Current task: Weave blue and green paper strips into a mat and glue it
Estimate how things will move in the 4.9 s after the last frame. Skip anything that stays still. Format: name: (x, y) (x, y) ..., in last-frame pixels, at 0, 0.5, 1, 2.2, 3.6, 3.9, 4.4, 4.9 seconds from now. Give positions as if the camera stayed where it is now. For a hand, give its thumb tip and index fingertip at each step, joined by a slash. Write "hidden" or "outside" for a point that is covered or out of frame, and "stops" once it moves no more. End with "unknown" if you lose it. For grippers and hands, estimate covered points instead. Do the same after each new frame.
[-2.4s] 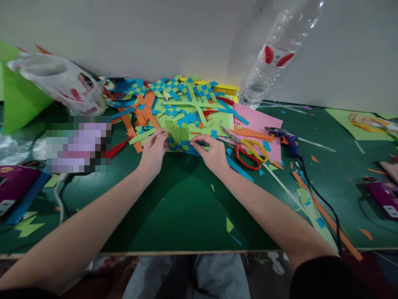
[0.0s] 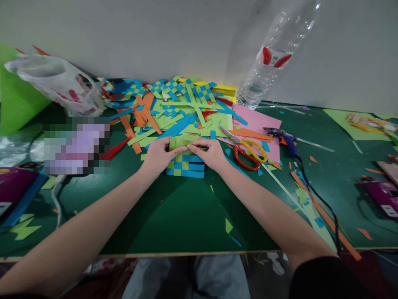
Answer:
blue and green woven paper mat: (183, 160) (178, 153) (178, 154) (180, 164) (182, 164) (185, 165) (182, 166) (184, 171)
left hand: (189, 148)/(184, 145) (179, 139)/(171, 138) (179, 140)/(173, 138) (176, 143)/(180, 140) (176, 143)/(178, 142) (178, 152)/(182, 140) (175, 182)/(169, 159) (175, 182)/(176, 164)
right hand: (187, 146)/(188, 150) (186, 148)/(185, 148) (188, 148)/(185, 148) (178, 178)/(185, 166) (186, 153)/(193, 161) (190, 155)/(194, 159) (191, 181)/(190, 162) (192, 186)/(189, 167)

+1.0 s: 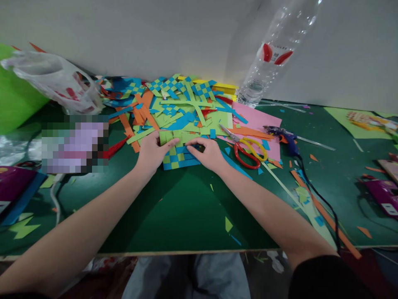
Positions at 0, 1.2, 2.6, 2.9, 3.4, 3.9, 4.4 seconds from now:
blue and green woven paper mat: (178, 153) (179, 163) (182, 163) (185, 164) (181, 165) (183, 170) (183, 170)
left hand: (178, 139)/(173, 137) (176, 142)/(179, 139) (175, 142)/(178, 141) (178, 151)/(181, 139) (175, 181)/(168, 159) (174, 182)/(175, 163) (175, 182)/(175, 165)
right hand: (188, 147)/(184, 147) (178, 177)/(185, 165) (186, 152)/(192, 160) (190, 154)/(193, 159) (191, 180)/(189, 161) (191, 185)/(189, 166) (191, 188)/(188, 171)

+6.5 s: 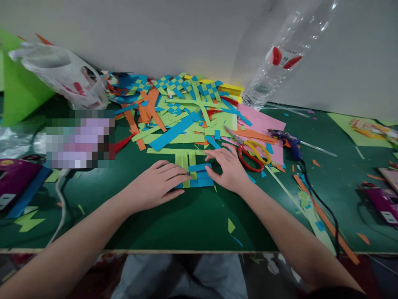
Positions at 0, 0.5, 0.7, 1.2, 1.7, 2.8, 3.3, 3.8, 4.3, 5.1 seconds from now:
left hand: (183, 189)/(191, 179) (180, 184)/(179, 156) (179, 191)/(179, 160) (181, 190)/(182, 168) (181, 190)/(182, 174) (182, 193)/(188, 189) (182, 194)/(189, 184) (181, 194)/(187, 187) stops
right hand: (208, 166)/(203, 153) (197, 194)/(194, 166) (197, 193)/(195, 166) (195, 192)/(197, 169) (195, 192)/(197, 171) (196, 194)/(205, 191) (202, 188)/(203, 183) (200, 188)/(202, 183) (199, 191)/(202, 182) (197, 192)/(202, 182)

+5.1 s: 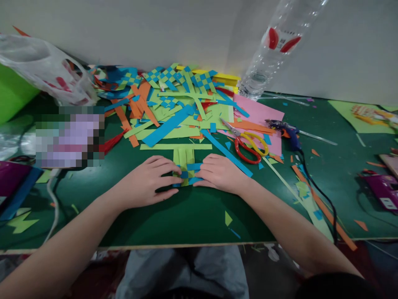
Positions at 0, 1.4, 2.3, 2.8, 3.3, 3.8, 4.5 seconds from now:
dark blue hot glue gun: (287, 129) (287, 129) (287, 129) (287, 129) (289, 130) (291, 127) (235, 123)
left hand: (176, 187)/(182, 184) (176, 186)/(184, 183) (175, 183)/(179, 170) stops
right hand: (192, 187)/(199, 176) (207, 169)/(200, 163) (198, 173)/(187, 166) (201, 167)/(190, 162) (292, 131)/(300, 130) (294, 133)/(300, 132) (238, 140)/(243, 122)

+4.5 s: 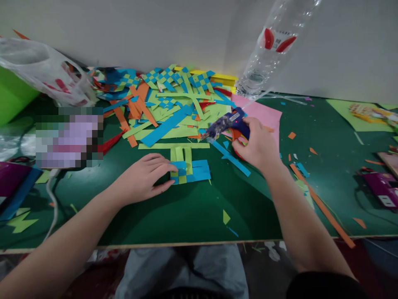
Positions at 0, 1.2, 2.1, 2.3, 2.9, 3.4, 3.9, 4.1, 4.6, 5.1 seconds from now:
dark blue hot glue gun: (231, 122) (215, 139) (216, 139) (216, 139) (217, 138) (219, 137) (221, 134) (222, 133) (265, 115) (288, 114)
left hand: (172, 179)/(178, 172) (172, 180)/(177, 172) (172, 180)/(177, 172) (173, 180)/(177, 171) (173, 179)/(177, 172) (172, 180)/(177, 172) (171, 179)/(178, 172) (171, 179)/(178, 171) (171, 178)/(182, 163) (171, 179)/(182, 166)
right hand: (235, 139)/(240, 121) (226, 150)/(222, 136) (228, 149)/(222, 137) (228, 148)/(223, 137) (229, 147)/(224, 137) (227, 152)/(226, 135) (230, 149)/(228, 132) (232, 147)/(229, 130) (263, 132)/(272, 111) (280, 128)/(296, 116)

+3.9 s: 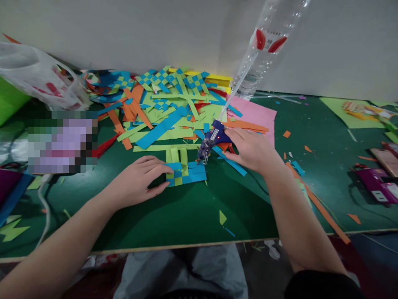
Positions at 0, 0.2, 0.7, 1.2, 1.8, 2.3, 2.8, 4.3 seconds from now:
dark blue hot glue gun: (215, 135) (217, 134) (259, 114) (282, 113) (275, 125) stops
left hand: (167, 181)/(173, 174) (167, 180)/(174, 172) (166, 180)/(177, 164) (166, 180)/(177, 167) (166, 180)/(177, 167) (168, 180)/(175, 172) (168, 178)/(175, 172) (174, 161)/(173, 164)
right hand: (225, 149)/(223, 132) (227, 147)/(224, 130) (258, 131)/(266, 111) (274, 127)/(290, 115) (267, 126)/(287, 122) (237, 145)/(244, 146) (240, 148)/(248, 148) (191, 186)/(188, 176)

